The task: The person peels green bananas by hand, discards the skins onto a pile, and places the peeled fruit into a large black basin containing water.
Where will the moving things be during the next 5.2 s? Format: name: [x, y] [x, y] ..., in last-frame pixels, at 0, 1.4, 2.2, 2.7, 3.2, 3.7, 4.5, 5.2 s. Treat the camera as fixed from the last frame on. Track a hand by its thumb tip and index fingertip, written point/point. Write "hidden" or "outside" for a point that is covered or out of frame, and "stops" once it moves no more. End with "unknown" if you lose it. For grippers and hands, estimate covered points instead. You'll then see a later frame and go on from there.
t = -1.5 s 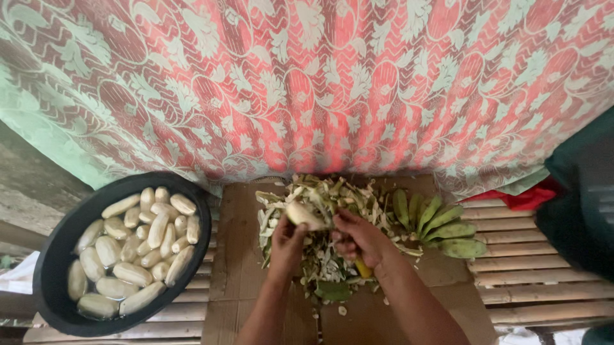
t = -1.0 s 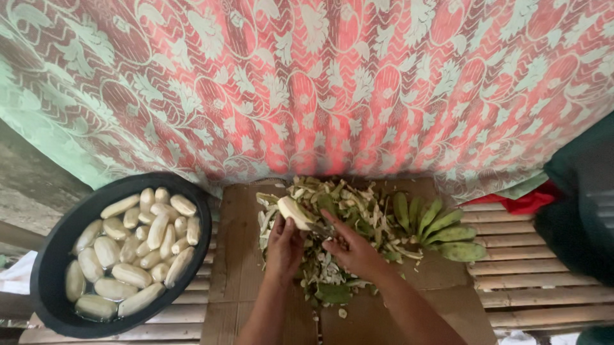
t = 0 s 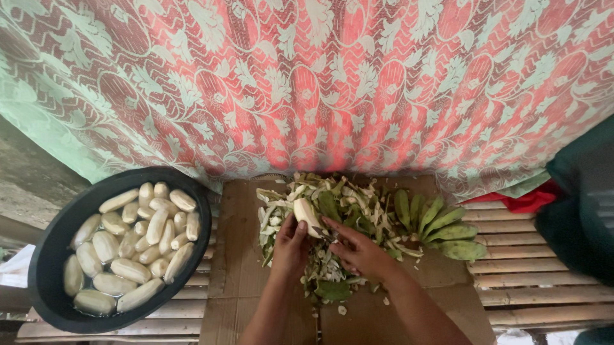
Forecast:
peeled banana: [307, 217] [313, 218] [321, 223] [322, 233] [315, 223] [316, 228] [311, 219] [311, 220]
small knife with yellow handle: [341, 246] [347, 240] [351, 247] [380, 246] [351, 262] [350, 258] [342, 250] [342, 248]
left hand: [302, 222]/[302, 207] [322, 227]/[314, 210] [325, 231]/[323, 216] [321, 243]/[312, 221] [315, 230]/[312, 217] [316, 236]/[311, 218] [311, 220]/[311, 209] [312, 223]/[308, 205]
right hand: [331, 250]/[326, 221] [338, 235]/[337, 216] [339, 238]/[336, 216] [366, 213]/[359, 202] [339, 244]/[332, 225] [339, 240]/[331, 225] [332, 250]/[331, 223] [333, 245]/[330, 224]

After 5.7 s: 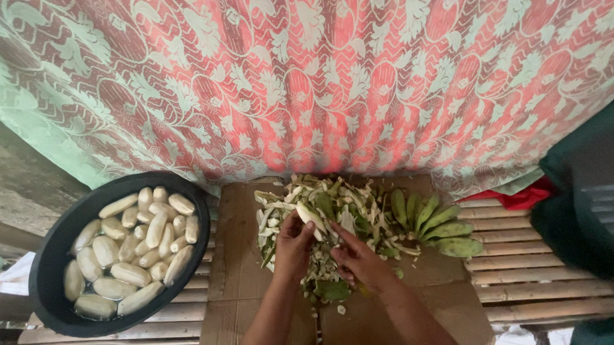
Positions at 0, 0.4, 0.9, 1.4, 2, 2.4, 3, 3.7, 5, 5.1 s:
peeled banana: [310, 219] [310, 219] [311, 220] [314, 224] [313, 220] [314, 220] [304, 217] [302, 221] [293, 220] [294, 219]
small knife with yellow handle: [343, 255] [340, 253] [342, 253] [347, 250] [343, 240] [341, 239] [333, 238] [334, 242] [337, 241] [329, 245]
left hand: [310, 222]/[308, 208] [315, 224]/[309, 210] [316, 225]/[312, 209] [314, 230]/[310, 213] [312, 231]/[309, 208] [315, 233]/[314, 209] [305, 229]/[299, 207] [309, 231]/[300, 208] [287, 225]/[286, 215] [288, 222]/[287, 213]
right hand: [332, 251]/[330, 223] [331, 240]/[330, 222] [333, 243]/[330, 222] [342, 230]/[332, 219] [326, 235]/[325, 206] [328, 232]/[326, 209] [316, 235]/[313, 206] [320, 235]/[320, 213] [322, 236]/[329, 211] [313, 242]/[320, 210]

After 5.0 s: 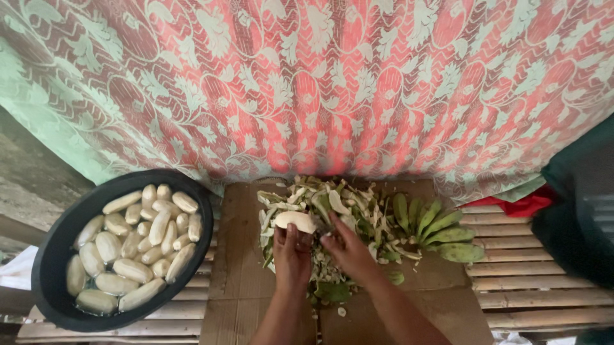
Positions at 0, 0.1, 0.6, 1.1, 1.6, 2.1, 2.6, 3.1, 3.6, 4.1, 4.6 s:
peeled banana: [296, 221] [296, 220] [294, 217] [301, 218] [306, 221] [319, 235] [317, 240] [316, 239] [315, 243] stops
small knife with yellow handle: [340, 243] [331, 247] [344, 239] [340, 243] [337, 247] [343, 234] [346, 233] [341, 249] [341, 247] [346, 251] [352, 260]
left hand: [289, 226]/[289, 216] [291, 223]/[290, 214] [287, 221]/[287, 210] [291, 219]/[298, 209] [296, 221]/[305, 209] [307, 231]/[316, 220] [309, 236]/[317, 223] [308, 239]/[315, 224] [307, 237]/[316, 227] [311, 244]/[316, 231] [312, 242]/[311, 228]
right hand: [324, 238]/[332, 213] [315, 243]/[323, 212] [328, 218]/[328, 202] [323, 241]/[318, 216] [322, 251]/[316, 223] [328, 238]/[328, 205] [333, 237]/[328, 211] [330, 255]/[328, 220] [327, 254]/[326, 219] [334, 254]/[325, 229] [345, 244]/[330, 232]

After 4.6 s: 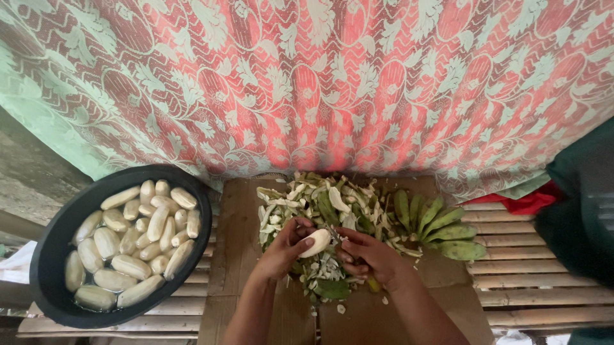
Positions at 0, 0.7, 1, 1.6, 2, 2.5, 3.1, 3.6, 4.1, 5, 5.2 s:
peeled banana: [315, 242] [304, 224] [316, 233] [310, 233] [315, 234] [313, 239] [317, 240] [315, 240] [315, 246] [310, 241] [309, 242]
small knife with yellow handle: [352, 258] [333, 255] [345, 244] [352, 241] [344, 246] [354, 239] [339, 251] [337, 251] [350, 245] [352, 249] [350, 255]
left hand: [312, 239]/[311, 225] [295, 220]/[302, 208] [308, 230]/[314, 215] [300, 227]/[309, 214] [303, 229]/[320, 220] [302, 231]/[317, 221] [309, 242]/[317, 220] [304, 234]/[320, 224] [306, 237]/[321, 227] [299, 230]/[314, 225] [298, 231]/[316, 230]
right hand: [345, 242]/[331, 230] [320, 261]/[320, 227] [331, 243]/[332, 215] [334, 244]/[336, 214] [329, 251]/[329, 220] [338, 237]/[343, 205] [324, 256]/[322, 217] [323, 259]/[329, 215] [333, 241]/[328, 220] [339, 238]/[332, 219] [338, 240]/[326, 221]

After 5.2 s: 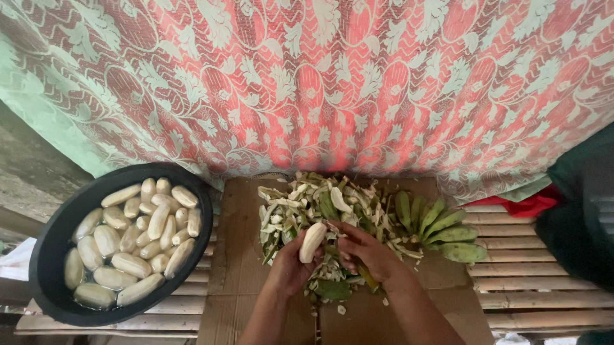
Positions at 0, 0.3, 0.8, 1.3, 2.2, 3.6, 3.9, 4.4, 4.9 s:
peeled banana: [312, 242] [312, 244] [303, 219] [310, 223] [311, 223] [319, 239] stops
small knife with yellow handle: [352, 256] [350, 256] [354, 241] [332, 250] [337, 247] [343, 250] [340, 255] [352, 244] [346, 248]
left hand: [301, 232]/[318, 230] [303, 231]/[319, 234] [289, 218]/[301, 209] [299, 224]/[306, 210] [300, 225]/[304, 210] [309, 231]/[323, 218] [308, 228]/[321, 214] [309, 234]/[322, 216] [312, 234]/[323, 216]
right hand: [341, 241]/[329, 222] [336, 244]/[324, 227] [344, 227]/[343, 211] [322, 247]/[328, 220] [323, 247]/[327, 221] [332, 255]/[336, 215] [330, 262]/[335, 217] [339, 247]/[347, 205] [332, 254]/[334, 219]

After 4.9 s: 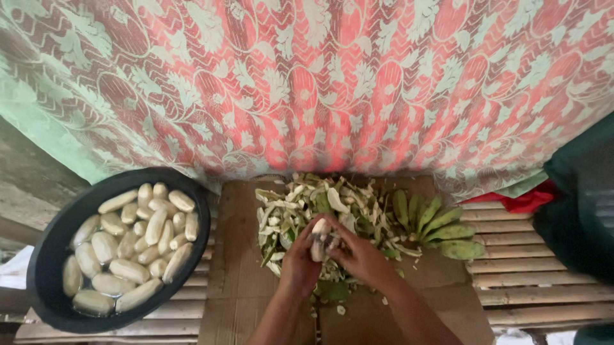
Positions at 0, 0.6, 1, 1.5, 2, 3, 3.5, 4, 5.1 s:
peeled banana: [319, 239] [315, 234] [313, 237] [313, 240] [311, 241] [312, 230] [314, 231] [311, 228] [182, 219]
small knife with yellow handle: [343, 247] [360, 237] [337, 250] [353, 227] [334, 260] [350, 235] [345, 232] [330, 253] [439, 202]
left hand: [310, 234]/[320, 216] [300, 229]/[315, 218] [302, 228]/[317, 225] [301, 231]/[312, 221] [300, 227]/[319, 226] [302, 218]/[320, 220] [306, 218]/[322, 218] [300, 215]/[319, 217] [366, 216]/[375, 208]
right hand: [330, 254]/[331, 219] [349, 222]/[350, 206] [323, 259]/[324, 219] [342, 227]/[353, 197] [322, 268]/[324, 225] [337, 230]/[336, 204] [329, 232]/[330, 201] [319, 256]/[326, 211] [424, 204]/[445, 189]

